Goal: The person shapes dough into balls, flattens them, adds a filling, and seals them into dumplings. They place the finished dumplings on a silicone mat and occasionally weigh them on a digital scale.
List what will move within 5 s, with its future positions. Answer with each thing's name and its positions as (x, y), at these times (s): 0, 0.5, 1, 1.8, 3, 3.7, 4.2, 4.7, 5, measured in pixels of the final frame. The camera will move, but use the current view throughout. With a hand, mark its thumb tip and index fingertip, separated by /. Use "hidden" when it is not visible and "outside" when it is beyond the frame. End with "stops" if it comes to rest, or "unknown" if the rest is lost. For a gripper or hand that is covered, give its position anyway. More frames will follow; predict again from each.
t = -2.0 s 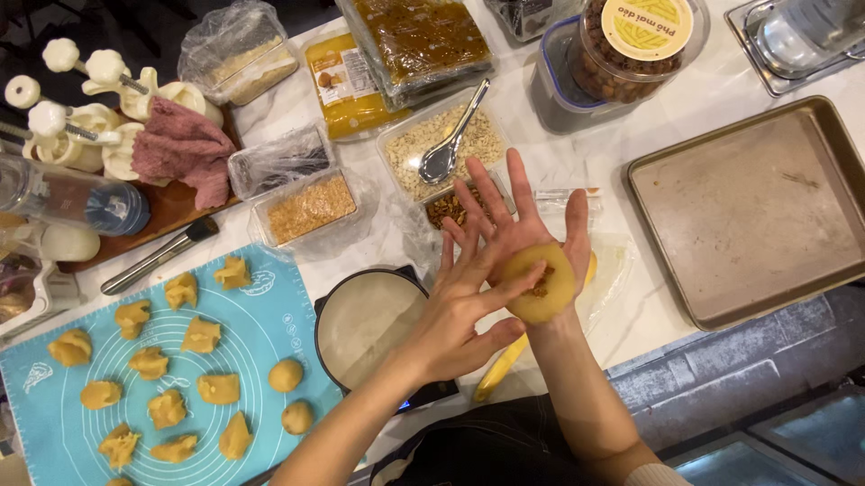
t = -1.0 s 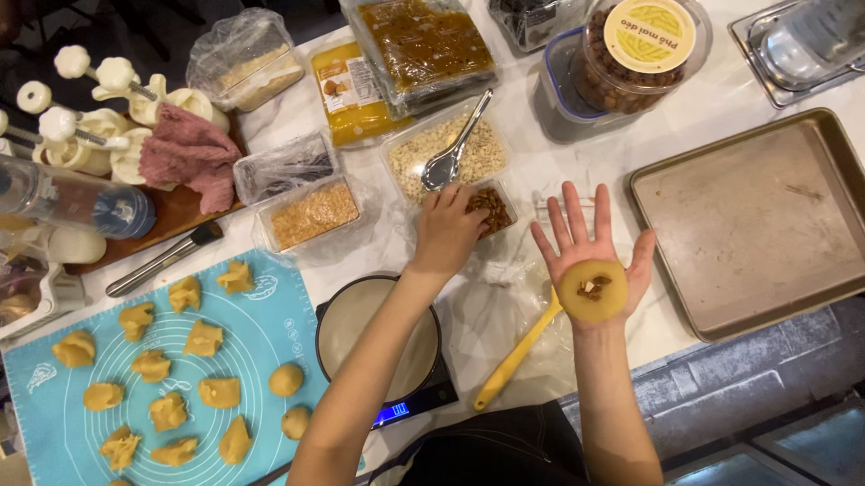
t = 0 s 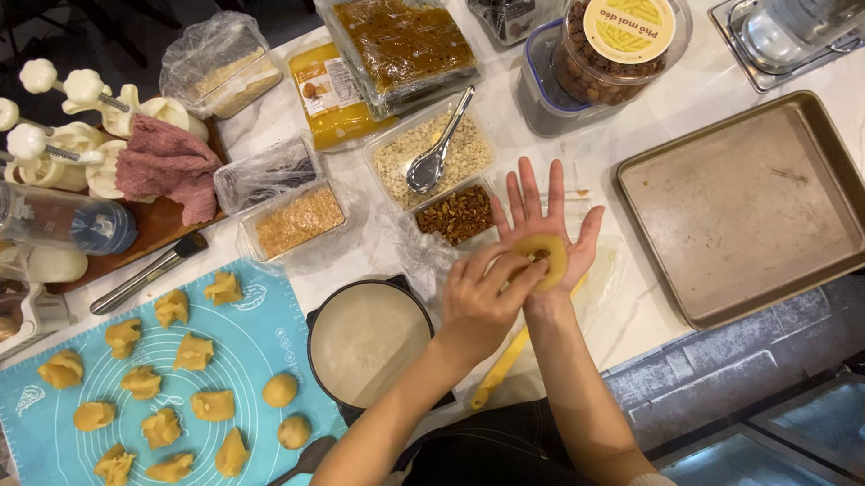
yellow dough piece with nut filling: (539, 261) (555, 255) (550, 263) (551, 272) (542, 313) (531, 311) (530, 319) (525, 343) (524, 351)
left hand: (528, 282)/(540, 264) (549, 310)/(559, 266) (546, 312)/(553, 273) (524, 323)/(522, 276) (601, 240)/(542, 168) (450, 286)/(441, 191) (539, 324)/(554, 238) (540, 307)/(500, 196) (580, 396)/(608, 290)
right hand: (603, 207)/(555, 161) (634, 214)/(589, 154) (619, 207)/(568, 154) (610, 206)/(554, 157) (609, 250)/(556, 185) (592, 225)/(528, 173) (579, 248)/(511, 183) (547, 223)/(463, 180) (511, 252)/(445, 219)

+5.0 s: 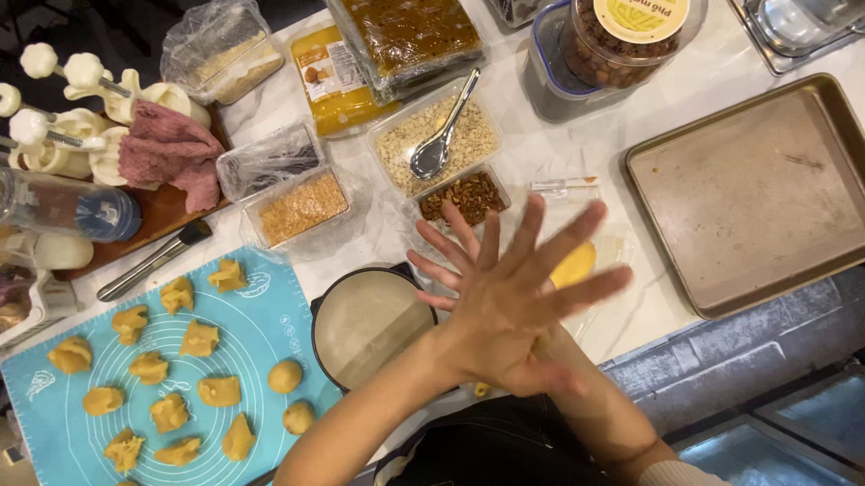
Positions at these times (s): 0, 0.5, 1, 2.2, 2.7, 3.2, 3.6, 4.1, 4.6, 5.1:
yellow dough piece with nut filling: (527, 340) (526, 352) hidden (517, 332) (541, 342) (531, 340) (518, 363) (514, 295) (519, 321) (518, 329)
left hand: (584, 386)/(615, 277) (552, 390)/(589, 280) (570, 441)/(625, 381) (482, 273)/(456, 172) (573, 362)/(584, 268) (522, 396)/(520, 285) (533, 397)/(543, 293) (569, 377)/(515, 293) (518, 269)/(490, 196) (511, 323)/(512, 218)
right hand: (515, 238)/(447, 205) (529, 231)/(441, 210) (482, 251)/(433, 234) (514, 227)/(437, 237) (566, 227)/(477, 200) (569, 227)/(472, 198) (530, 248)/(463, 205) (603, 242)/(563, 175) (561, 238)/(483, 193) (557, 228)/(463, 185)

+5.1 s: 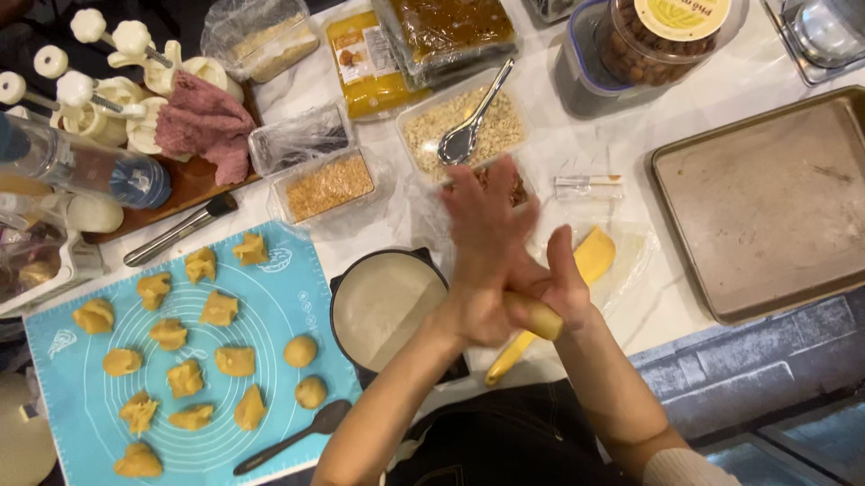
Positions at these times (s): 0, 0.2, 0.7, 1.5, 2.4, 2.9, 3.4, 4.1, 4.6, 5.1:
yellow dough piece with nut filling: (535, 316) (537, 319) (542, 327) (520, 312) (491, 321) (476, 325) hidden hidden (280, 441) (226, 453)
left hand: (529, 309)/(535, 207) (612, 415)/(640, 329) (523, 295)/(504, 198) (517, 320)/(494, 218) (541, 271)/(552, 197) (454, 369)/(426, 270) (357, 457)/(329, 360) outside/(287, 419) outside/(154, 392) outside/(227, 429)
right hand: (579, 219)/(486, 176) (622, 197)/(559, 141) (594, 235)/(510, 193) (585, 256)/(534, 174) (627, 260)/(536, 188) (531, 248)/(455, 220) (387, 402)/(365, 326) (308, 372)/(282, 321) (347, 360)/(266, 309) (211, 475)/(237, 342)

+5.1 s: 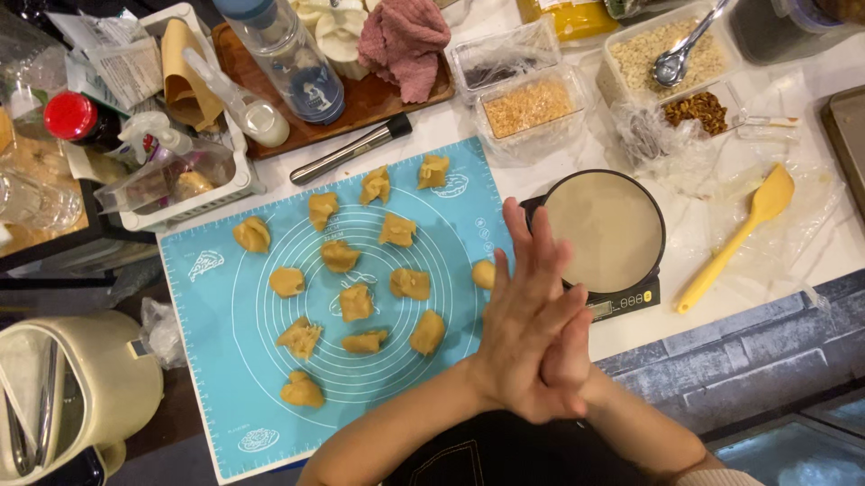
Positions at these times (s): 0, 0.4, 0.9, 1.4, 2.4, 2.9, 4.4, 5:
yellow dough piece with nut filling: (519, 332) (489, 334) (501, 337) (515, 340) (537, 321) (558, 338) (493, 298) (492, 316)
left hand: (569, 409)/(570, 286) (383, 313)/(408, 217) (574, 461)/(602, 322) (477, 273)/(530, 193) (555, 336)/(537, 213) (571, 312)/(543, 250) (426, 245)/(410, 190) (427, 302)/(472, 195)
right hand: (606, 314)/(552, 205) (736, 277)/(680, 175) (680, 331)/(645, 192) (730, 325)/(695, 150) (642, 213)/(578, 150) (641, 238)/(557, 173) (615, 239)/(553, 181) (597, 235)/(527, 185)

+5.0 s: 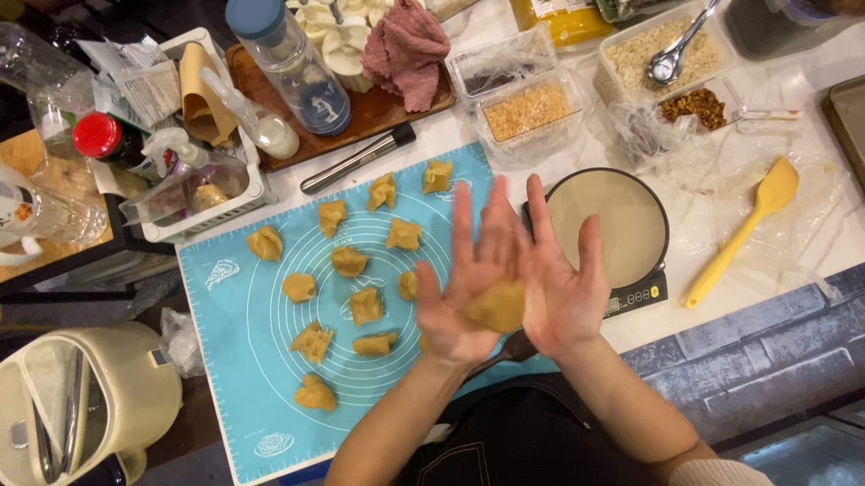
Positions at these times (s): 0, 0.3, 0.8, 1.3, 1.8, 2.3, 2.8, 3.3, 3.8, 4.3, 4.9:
yellow dough piece with nut filling: (496, 306) (507, 300) (559, 340) (556, 337) (553, 334) (550, 347) (576, 347) (574, 350) (590, 383) (575, 365) (558, 344)
left hand: (432, 289)/(473, 190) (456, 288)/(483, 192) (608, 373)/(601, 252) (602, 399)/(625, 284) (541, 378)/(535, 261) (543, 376)/(552, 258) (607, 394)/(627, 301) (512, 335)/(510, 217) (637, 412)/(626, 319) (644, 460)/(687, 357) (574, 390)/(591, 257)
right hand: (595, 225)/(527, 182) (585, 232)/(521, 185) (642, 245)/(540, 192) (608, 250)/(556, 194) (620, 236)/(522, 191) (626, 291)/(557, 197) (663, 268)/(585, 193) (670, 263)/(570, 198) (701, 316)/(645, 213) (636, 255)/(547, 201) (590, 273)/(499, 245)

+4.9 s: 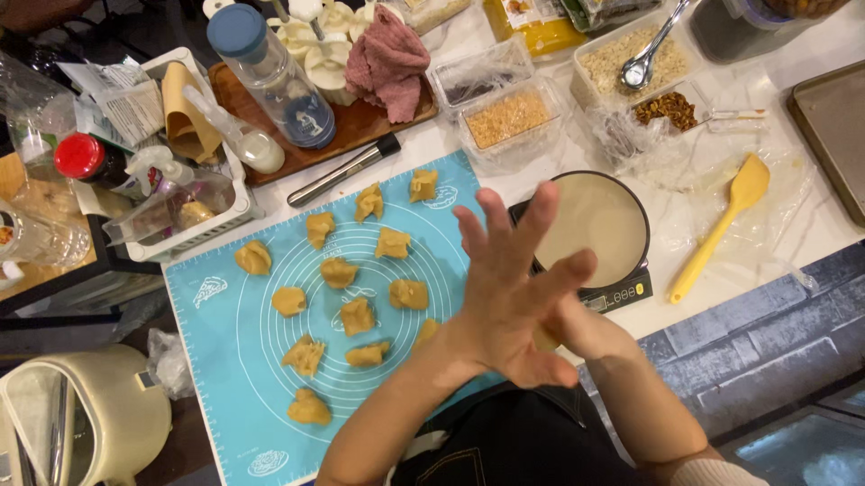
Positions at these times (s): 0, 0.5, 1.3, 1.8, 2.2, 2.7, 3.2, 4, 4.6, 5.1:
yellow dough piece with nut filling: (546, 336) hidden hidden (531, 325) (532, 318) (545, 339) (508, 323) (515, 337) (523, 329) (534, 315)
left hand: (562, 379)/(571, 248) (604, 392)/(595, 245) (599, 397)/(608, 298) (563, 337)/(510, 238) (587, 327)/(562, 213) (625, 402)/(596, 263) (485, 311)/(455, 245) (512, 449)/(484, 328) (517, 402)/(509, 274) (621, 231)/(541, 166)
right hand: (574, 267)/(485, 244) (632, 253)/(535, 201) (597, 254)/(512, 210) (596, 263)/(509, 218) (644, 283)/(533, 214) (649, 281)/(545, 223) (607, 280)/(544, 199) (610, 322)/(558, 228) (625, 294)/(546, 202) (629, 285)/(545, 213)

